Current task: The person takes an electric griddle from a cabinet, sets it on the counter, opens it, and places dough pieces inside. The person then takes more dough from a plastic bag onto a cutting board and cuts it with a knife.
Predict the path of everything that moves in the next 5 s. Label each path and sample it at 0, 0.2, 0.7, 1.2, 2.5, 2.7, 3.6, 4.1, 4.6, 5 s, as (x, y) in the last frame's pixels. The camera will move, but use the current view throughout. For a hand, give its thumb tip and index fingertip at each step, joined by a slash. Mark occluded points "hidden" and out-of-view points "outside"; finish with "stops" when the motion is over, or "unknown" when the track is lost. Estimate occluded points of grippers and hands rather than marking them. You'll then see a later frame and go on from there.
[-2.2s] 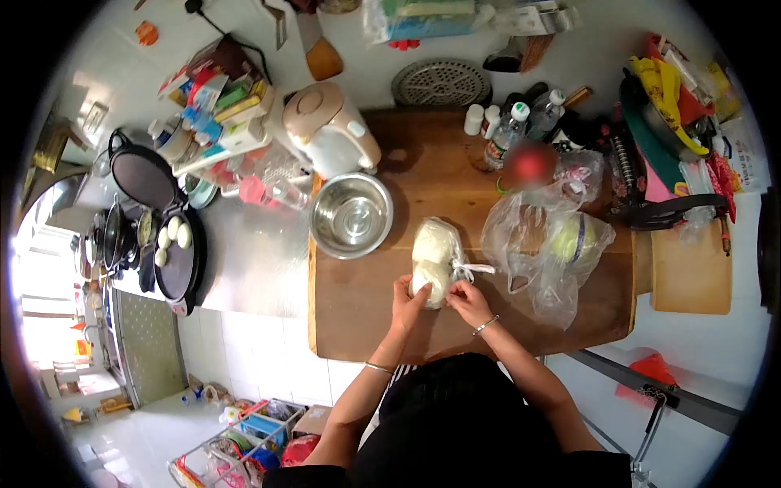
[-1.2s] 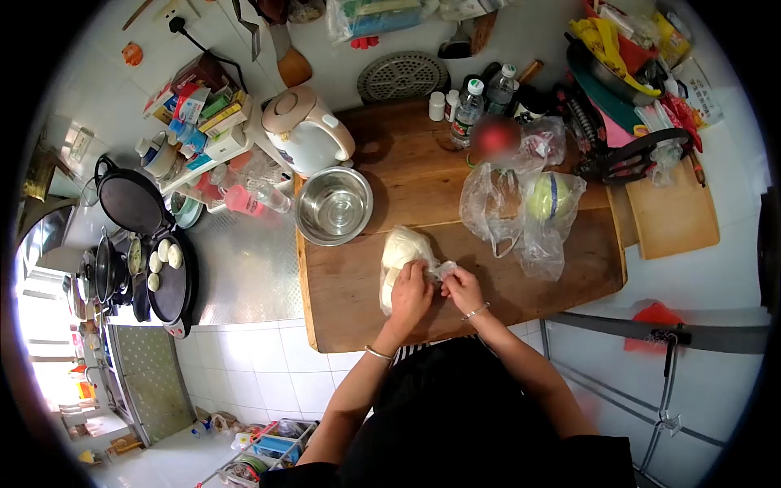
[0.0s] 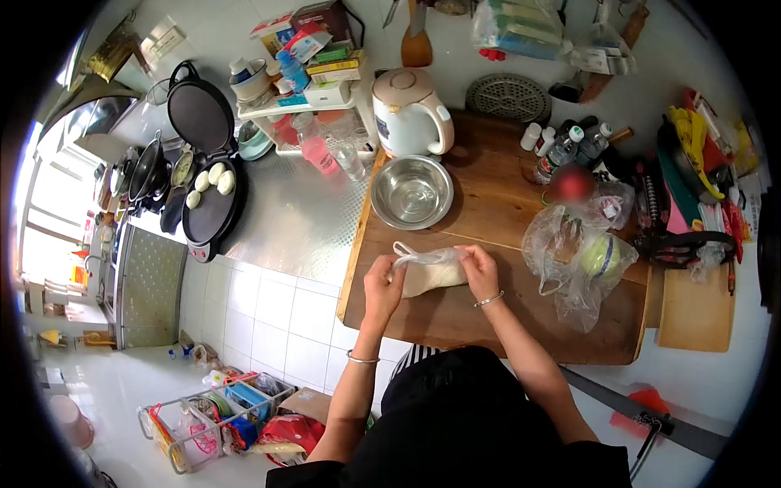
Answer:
clear plastic bag: (430, 266) (413, 265) (422, 287) (421, 292) (427, 302) (425, 297) (377, 275) (371, 235) (361, 223) (361, 223)
white dough bun: (449, 272) (432, 269) (436, 276) (436, 280) (438, 287) (439, 287) (493, 285) (485, 290) (476, 291) (478, 288)
white dough bun: (416, 279) (403, 279) (400, 286) (400, 289) (409, 309) (410, 311) (467, 284) (454, 291) stops
left hand: (402, 267)/(401, 261) (382, 261)/(389, 256) (405, 311)/(400, 308) (399, 311)/(398, 312) (372, 285)/(374, 289) (371, 274)/(375, 277) (312, 271)/(323, 266) (328, 283)/(318, 273) (461, 312)/(469, 271) (458, 309)/(464, 275)
right hand: (460, 256)/(458, 252) (442, 256)/(443, 254) (481, 282)/(479, 281) (425, 326)/(417, 323) (440, 304)/(434, 271) (441, 312)/(438, 273) (484, 303)/(505, 270) (485, 305)/(492, 275) (479, 306)/(485, 272) (479, 308)/(486, 273)

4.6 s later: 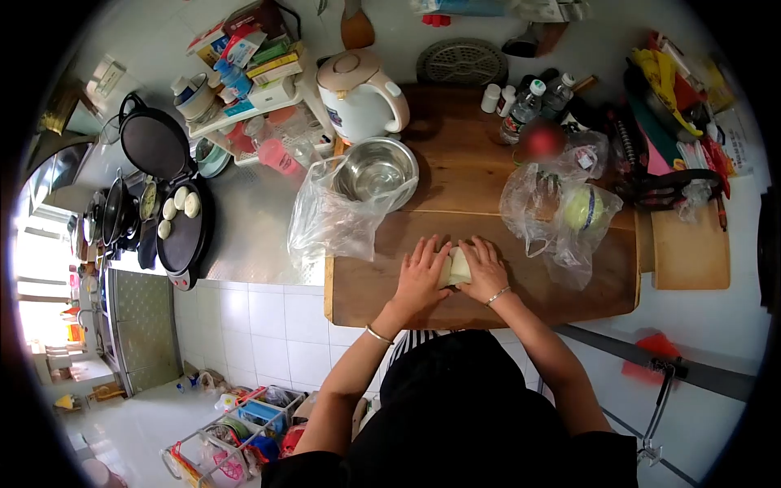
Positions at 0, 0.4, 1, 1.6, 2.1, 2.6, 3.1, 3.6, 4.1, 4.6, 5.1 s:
white dough bun: (441, 271) (437, 269) (409, 270) (373, 268) (380, 267) stops
cleaver with wooden handle: (580, 88) (580, 88) (580, 88) (580, 88) (580, 88) (580, 88) (580, 88) (579, 88) (588, 75) (619, 59) (664, 117)
left hand: (448, 290)/(448, 247) (445, 288)/(444, 252) (422, 278)/(406, 248) (416, 260)/(402, 231) (475, 196)/(477, 193) (581, 123)/(584, 121) (593, 96)/(595, 93) (577, 81)/(579, 85) (578, 80)/(583, 84) (591, 73)/(606, 78) (626, 126)/(633, 129)
right hand: (466, 281)/(466, 245) (466, 283)/(466, 246) (464, 270)/(469, 233) (455, 269)/(450, 236) (507, 202)/(498, 198) (615, 130)/(610, 129) (609, 106)/(607, 98) (578, 81)/(587, 85) (586, 66)/(593, 71) (610, 48)/(624, 55) (665, 189)/(686, 184)

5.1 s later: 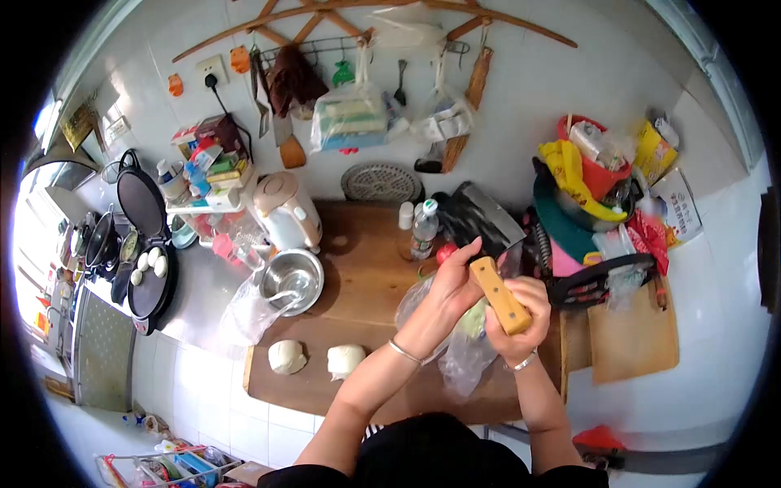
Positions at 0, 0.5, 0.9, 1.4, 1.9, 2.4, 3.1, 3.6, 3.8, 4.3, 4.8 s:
cleaver with wooden handle: (481, 229) (325, 340) (326, 365) (336, 377) (365, 361) (385, 363) (358, 364) (355, 368) (356, 368) (357, 372) (355, 387)
left hand: (476, 241)/(491, 241) (339, 368)/(342, 360) (341, 393)/(345, 386) (363, 411)/(348, 384) (322, 383)/(305, 362) (348, 375)/(349, 342) (343, 368)/(326, 355) (346, 377)/(330, 360) (347, 380)/(328, 360) (336, 372)/(323, 358) (335, 371)/(323, 363)
right hand: (490, 304)/(513, 296) (355, 409)/(365, 394) (353, 416)/(365, 408) (378, 420)/(385, 412) (383, 419)/(390, 410) (395, 412)/(404, 406) (376, 411)/(385, 402) (374, 414)/(382, 407) (380, 408)/(387, 398) (381, 417)/(392, 405) (382, 430)/(391, 420)

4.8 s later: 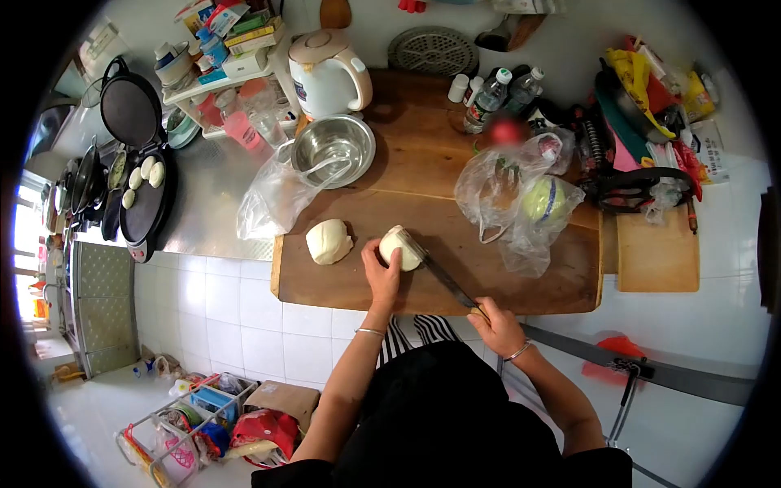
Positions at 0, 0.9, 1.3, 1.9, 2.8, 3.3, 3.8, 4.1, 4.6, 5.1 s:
white dough bun: (400, 249) (403, 246) (401, 247) (401, 245) (402, 244) (404, 245) (409, 245) (408, 242) (421, 232) (433, 222)
cleaver with wooden handle: (436, 266) (432, 267) (428, 264) (406, 245) (399, 239) (408, 249) (411, 243) (443, 234) (474, 239) (435, 251)
left hand: (397, 251)/(380, 243) (400, 250)/(381, 243) (401, 253)/(383, 244) (400, 254)/(381, 243) (398, 252)/(380, 241) (403, 253)/(383, 241) (405, 261)/(380, 243) (415, 256)/(382, 234) (415, 252)/(406, 240) (341, 256)/(323, 226)
right hand: (471, 317)/(477, 304) (472, 312)/(475, 302) (465, 306)/(470, 296) (444, 285)/(457, 283) (432, 277)/(445, 276) (440, 286)/(450, 283) (443, 280)/(448, 274) (471, 277)/(471, 289) (497, 291)/(489, 295) (464, 299)/(463, 305)

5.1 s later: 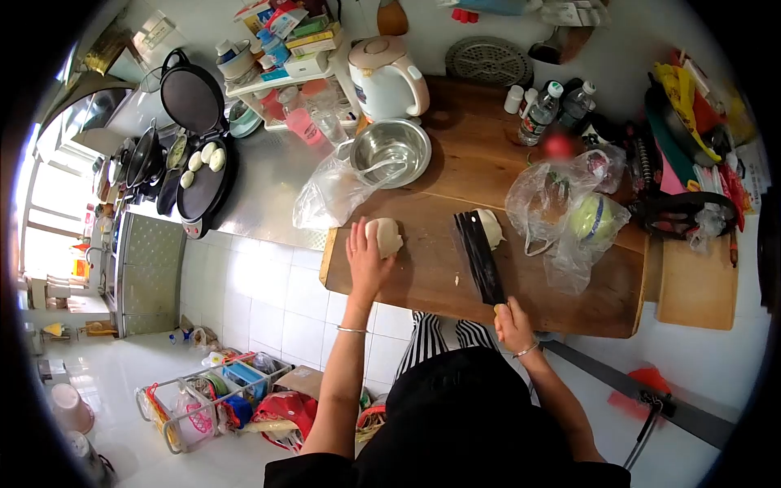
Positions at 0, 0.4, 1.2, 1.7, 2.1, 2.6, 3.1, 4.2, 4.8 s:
white dough bun: (383, 237) (394, 238) (442, 254) (442, 256) (441, 258) (441, 258) (438, 260) stops
cleaver with wooden handle: (478, 257) (469, 260) (467, 255) (465, 278) (464, 280) (463, 279) (464, 280) (469, 285) (467, 290)
left hand: (389, 253)/(375, 222) (397, 244)/(375, 214) (435, 254)/(422, 245) (437, 256)/(420, 249) (435, 256)/(419, 250) (435, 255)/(420, 250) (435, 258)/(420, 250) stops
right hand: (500, 307)/(499, 313) (492, 309)/(492, 314) (497, 309)/(503, 299) (496, 330)/(502, 319) (494, 331)/(500, 321) (493, 329)/(500, 320) (493, 329)/(503, 321) (492, 336)/(502, 335) (487, 338)/(497, 337)

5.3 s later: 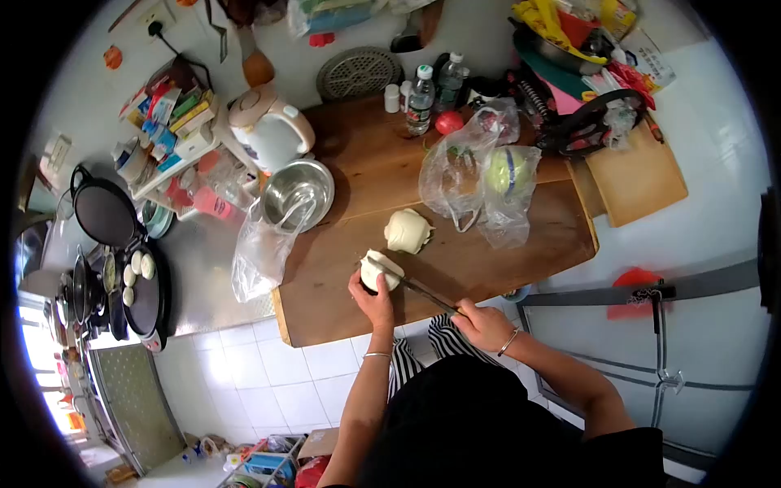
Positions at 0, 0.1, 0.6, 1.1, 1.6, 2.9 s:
cleaver with wooden handle: (409, 284) (409, 283) (393, 275) (379, 271) (384, 270) (421, 188)
right hand: (456, 320)/(464, 312) (454, 318)/(464, 312) (434, 306)/(446, 301) (417, 296)/(428, 292) (419, 296)/(429, 292) (450, 223)/(452, 232)

